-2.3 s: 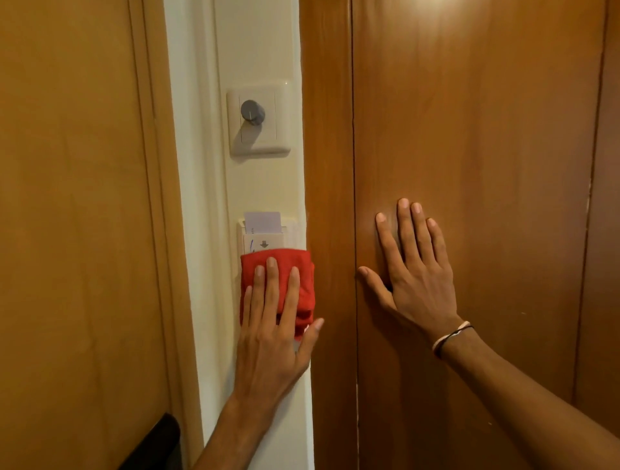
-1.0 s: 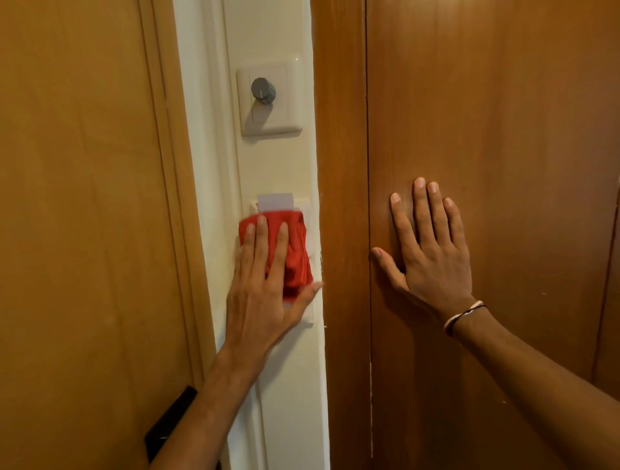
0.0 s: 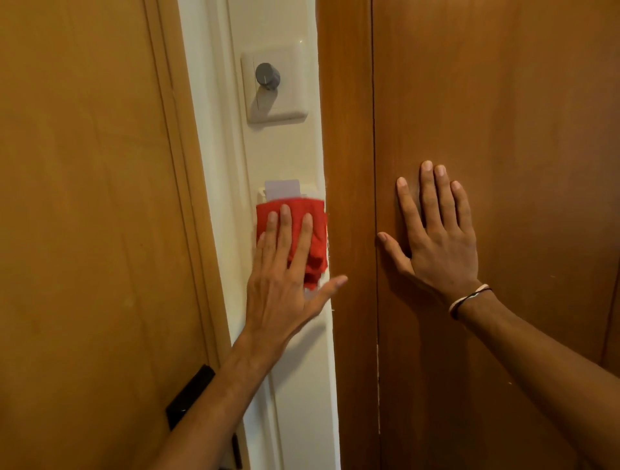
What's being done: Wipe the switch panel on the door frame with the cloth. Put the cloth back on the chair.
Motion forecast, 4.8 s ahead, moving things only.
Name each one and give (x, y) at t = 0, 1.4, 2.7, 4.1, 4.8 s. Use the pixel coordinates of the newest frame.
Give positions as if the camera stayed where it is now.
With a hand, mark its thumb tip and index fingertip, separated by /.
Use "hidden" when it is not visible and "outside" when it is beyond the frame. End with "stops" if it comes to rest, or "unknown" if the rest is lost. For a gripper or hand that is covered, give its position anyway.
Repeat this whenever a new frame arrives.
folded red cloth: (293, 241) (278, 257) (300, 249) (511, 388) outside
left hand: (343, 277)/(300, 221) (312, 288)/(270, 237) (341, 270)/(302, 229) (493, 385)/(468, 339) outside
right hand: (383, 229)/(409, 175) (382, 230)/(408, 177) (382, 230)/(408, 179) (538, 372)/(526, 369) outside

